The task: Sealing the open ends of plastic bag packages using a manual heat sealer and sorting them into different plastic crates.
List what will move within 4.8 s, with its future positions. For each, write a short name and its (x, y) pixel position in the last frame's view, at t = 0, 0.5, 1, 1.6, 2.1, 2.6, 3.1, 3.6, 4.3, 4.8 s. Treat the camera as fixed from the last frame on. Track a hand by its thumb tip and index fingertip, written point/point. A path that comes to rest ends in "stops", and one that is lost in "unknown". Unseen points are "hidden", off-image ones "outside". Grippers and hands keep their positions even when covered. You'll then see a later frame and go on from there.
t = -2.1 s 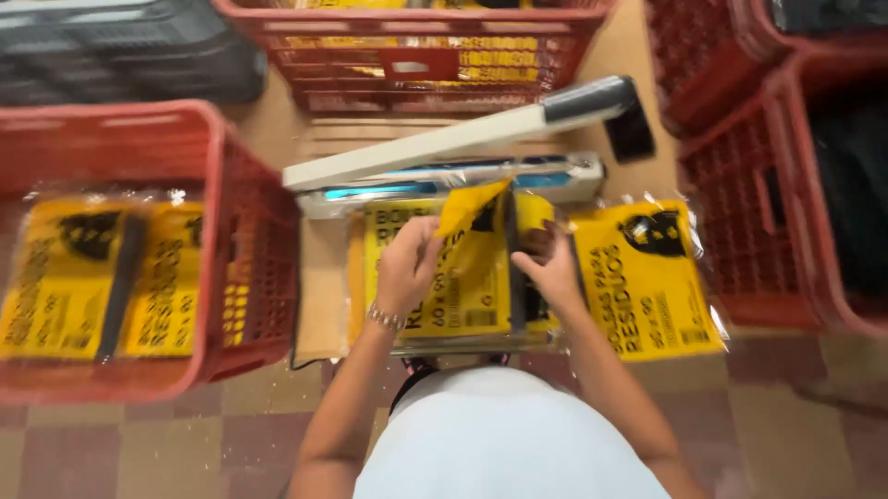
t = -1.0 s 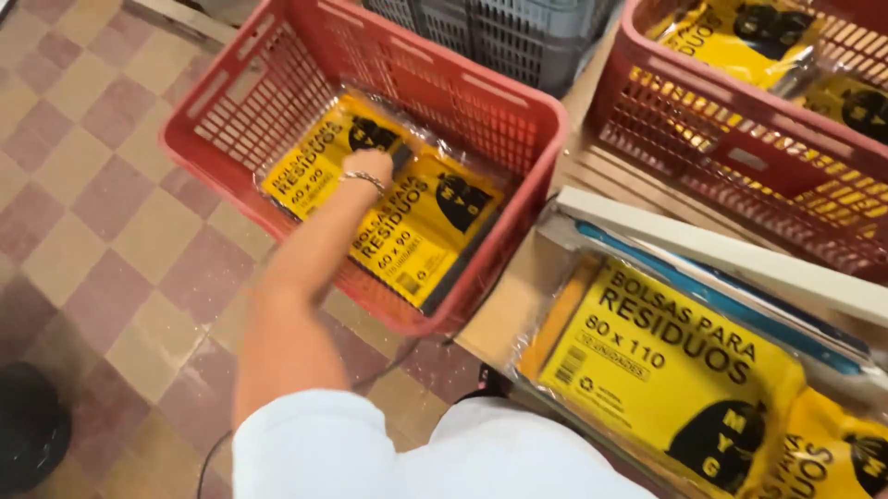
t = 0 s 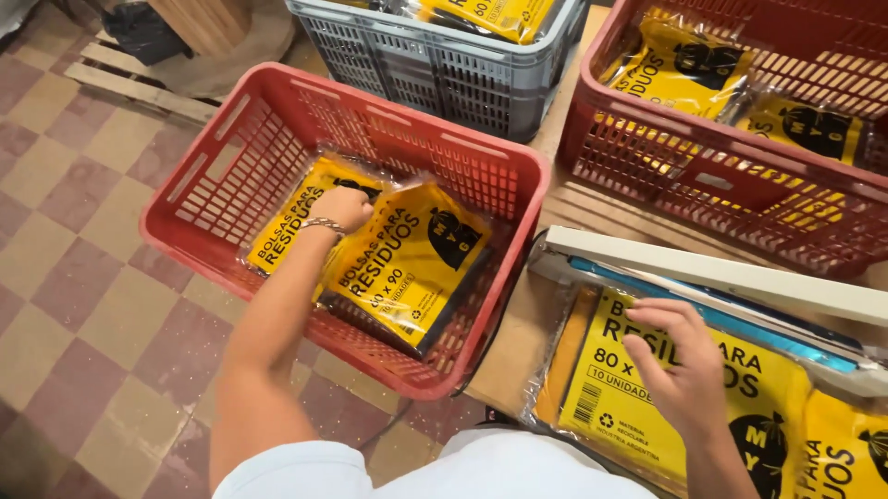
white manual heat sealer with grey handle: (721, 294) (721, 294) (721, 294) (721, 294) (759, 286) (706, 296) (693, 296) (712, 300) (742, 279) (742, 279)
yellow 60x90 trash bag package: (409, 263) hidden (704, 390) (656, 384) (663, 387) (666, 393) (678, 398) (678, 398) (676, 387) (635, 367)
yellow 60x90 trash bag package: (305, 215) (305, 215) (305, 215) (305, 215) (305, 215) (305, 215) (305, 215) (305, 215) (375, 256) (350, 185)
left hand: (365, 208)/(356, 219) (388, 120)/(394, 169) (591, 329)/(595, 341) (600, 290)/(594, 298) (600, 290)/(591, 303) (608, 291)/(600, 309) (428, 219)/(413, 233) (355, 210)/(336, 218) (354, 194)/(346, 197) (340, 139)/(344, 158)
right hand: (627, 336)/(627, 316) (586, 277)/(581, 230) (756, 399)/(770, 393) (755, 344)/(753, 355) (818, 247)/(842, 260) (736, 288)/(757, 300) (730, 284)/(753, 298) (736, 289)/(776, 310) (777, 328)/(823, 345) (716, 369)/(733, 364)

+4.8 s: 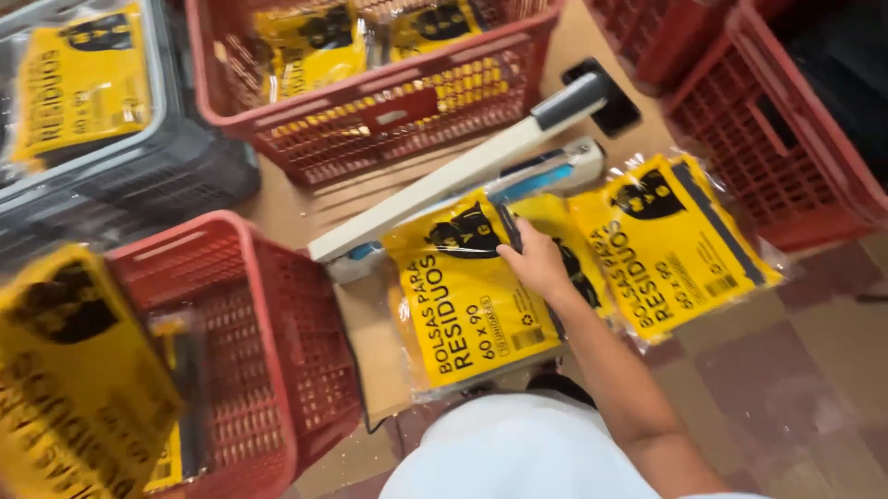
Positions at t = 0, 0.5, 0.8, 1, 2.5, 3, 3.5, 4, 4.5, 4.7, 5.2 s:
white manual heat sealer with grey handle: (455, 184) (455, 184) (455, 184) (455, 184) (459, 201) (464, 197) (464, 201) (452, 190) (455, 183) stops
yellow 60x90 trash bag package: (469, 291) (665, 237) (657, 224) stops
yellow 60x90 trash bag package: (76, 381) (347, 261) (478, 297) (507, 282) (499, 289) (486, 280) (486, 280) (486, 280) (477, 283) (477, 282) (473, 319)
yellow 60x90 trash bag package: (178, 409) (178, 409) (178, 409) (178, 409) (178, 409) (178, 409) (136, 404) (221, 363) (252, 366) (247, 366) (219, 360)
left hand: (11, 359)/(39, 367) (238, 342)/(242, 345) (371, 286)/(361, 289) (405, 268)/(407, 270) (395, 258)/(406, 267) (205, 331)/(211, 364) (188, 393)/(196, 394) (215, 337)/(215, 349) (198, 347)/(177, 359) (191, 345)/(178, 355) (366, 302)/(348, 246)
right hand: (501, 251)/(511, 236) (659, 191)/(698, 163) (573, 286)/(551, 226) (548, 261)/(558, 248) (451, 183)/(475, 174) (456, 178)/(477, 173) (464, 178)/(491, 174) (449, 164)/(474, 149) (497, 246)/(541, 216) (485, 224)/(518, 210) (497, 269)/(499, 252)

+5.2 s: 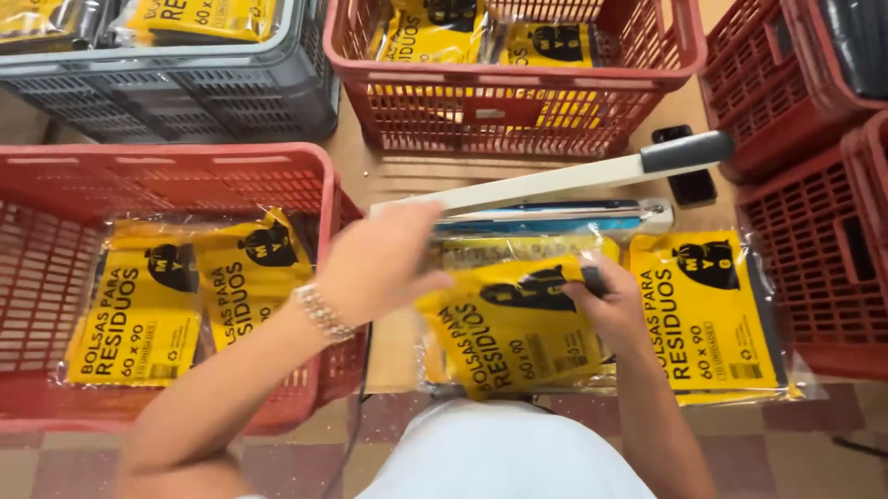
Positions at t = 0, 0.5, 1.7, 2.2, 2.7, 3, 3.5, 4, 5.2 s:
white manual heat sealer with grey handle: (534, 191) (534, 191) (534, 191) (534, 191) (534, 191) (534, 191) (534, 191) (529, 196) (517, 218)
yellow 60x90 trash bag package: (513, 326) (628, 343) (694, 300) (694, 300) (694, 300) (694, 300) (694, 300) (694, 300) hidden
yellow 60x90 trash bag package: (257, 281) (257, 281) (280, 290) (178, 233) (523, 292) (533, 313) (518, 299) (521, 300) (536, 295)
left hand: (436, 276)/(437, 216) (580, 276)/(575, 272) (197, 260)/(187, 266) (121, 220)/(107, 224) (407, 320)/(401, 306) (456, 253)/(454, 255) (446, 234)/(446, 237) (442, 233)/(444, 236) (185, 302)/(187, 313)
right hand: (557, 286)/(565, 271) (699, 317)/(712, 304) unknown

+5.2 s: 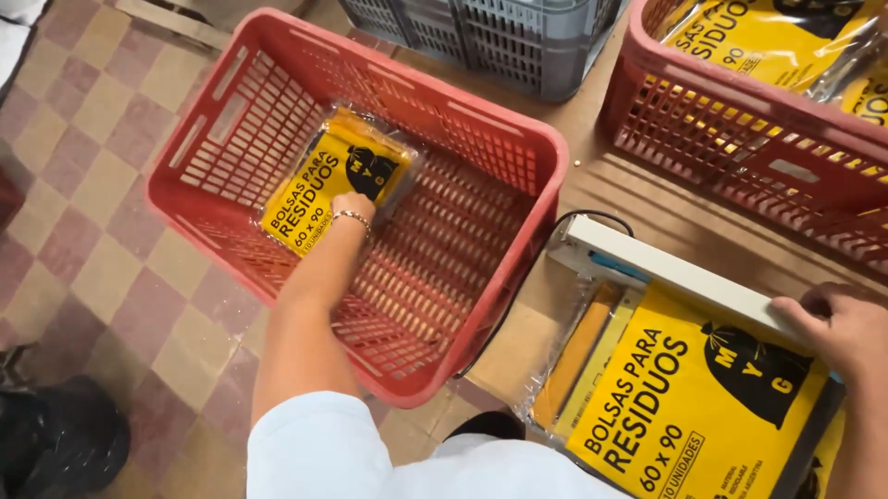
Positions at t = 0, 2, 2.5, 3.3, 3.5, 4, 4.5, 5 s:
white manual heat sealer with grey handle: (735, 308) (792, 298) (792, 298) (792, 298) (792, 298) (792, 298) (757, 303) (745, 299)
yellow 60x90 trash bag package: (701, 402) outside outside stops
yellow 60x90 trash bag package: (333, 187) (370, 148) (471, 206) (681, 429) (691, 417) (688, 409) (678, 407) (702, 412)
left hand: (363, 205)/(360, 213) (346, 118)/(338, 108) (372, 257)/(368, 230) (628, 292)/(622, 294) (630, 289)/(624, 293) (629, 289)/(623, 285) (620, 282)/(617, 290) (674, 349)/(636, 333)
right hand: (770, 299)/(800, 315) outside (744, 481)/(841, 375) (821, 383)/(816, 384) (835, 374)/(833, 372) (845, 339)/(866, 346) (771, 290)/(789, 293) (766, 295)/(792, 296)

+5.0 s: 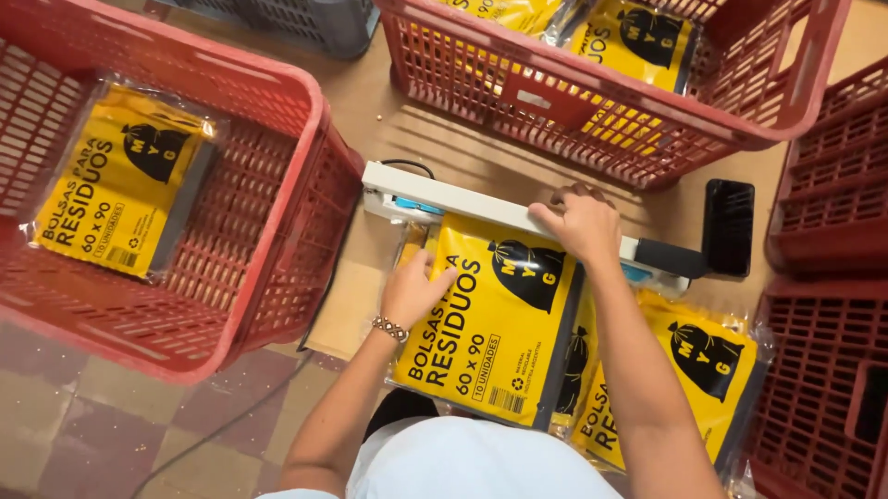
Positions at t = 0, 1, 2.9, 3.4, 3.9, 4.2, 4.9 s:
white manual heat sealer with grey handle: (527, 222) (540, 219) (543, 211) stops
yellow 60x90 trash bag package: (486, 319) (502, 306) (668, 390) stops
yellow 60x90 trash bag package: (122, 180) (122, 180) (218, 211) (233, 209) (78, 163) (437, 386) (475, 323)
left hand: (463, 272)/(439, 267) (468, 291)/(453, 292) (253, 180)/(246, 169) (168, 118)/(148, 114) outside (257, 405)/(296, 429) (415, 224)/(411, 229)
right hand: (529, 212)/(555, 212) (576, 198)/(566, 186) unknown

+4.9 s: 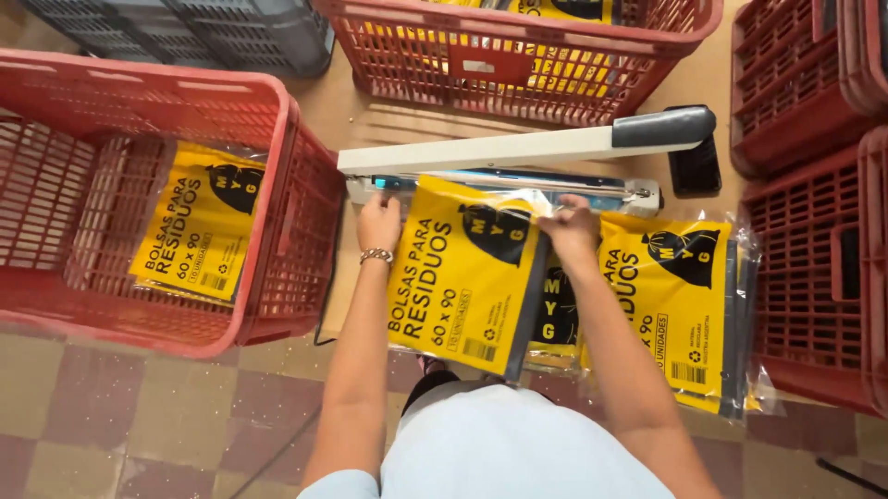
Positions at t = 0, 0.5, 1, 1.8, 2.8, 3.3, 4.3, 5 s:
white manual heat sealer with grey handle: (506, 159) (506, 159) (506, 159) (502, 179) (501, 188) (503, 170) (524, 173) (524, 173)
yellow 60x90 trash bag package: (465, 274) (482, 265) (479, 270) (483, 275) (478, 276) (483, 271) hidden (612, 243)
yellow 60x90 trash bag package: (201, 222) (201, 222) (201, 222) (201, 222) (201, 222) (201, 222) (201, 222) (231, 227)
left hand: (395, 201)/(394, 207) (412, 210)/(410, 218) (411, 217)/(410, 228) (410, 202)/(406, 214) (454, 230)/(431, 244) (455, 233)/(434, 246) (191, 186)/(178, 188) (192, 145)/(185, 151)
right hand: (534, 224)/(556, 203) (562, 192)/(581, 186) (559, 198)/(576, 193) (498, 152)/(524, 157) (498, 160)/(526, 168) (511, 137)/(524, 131) unknown

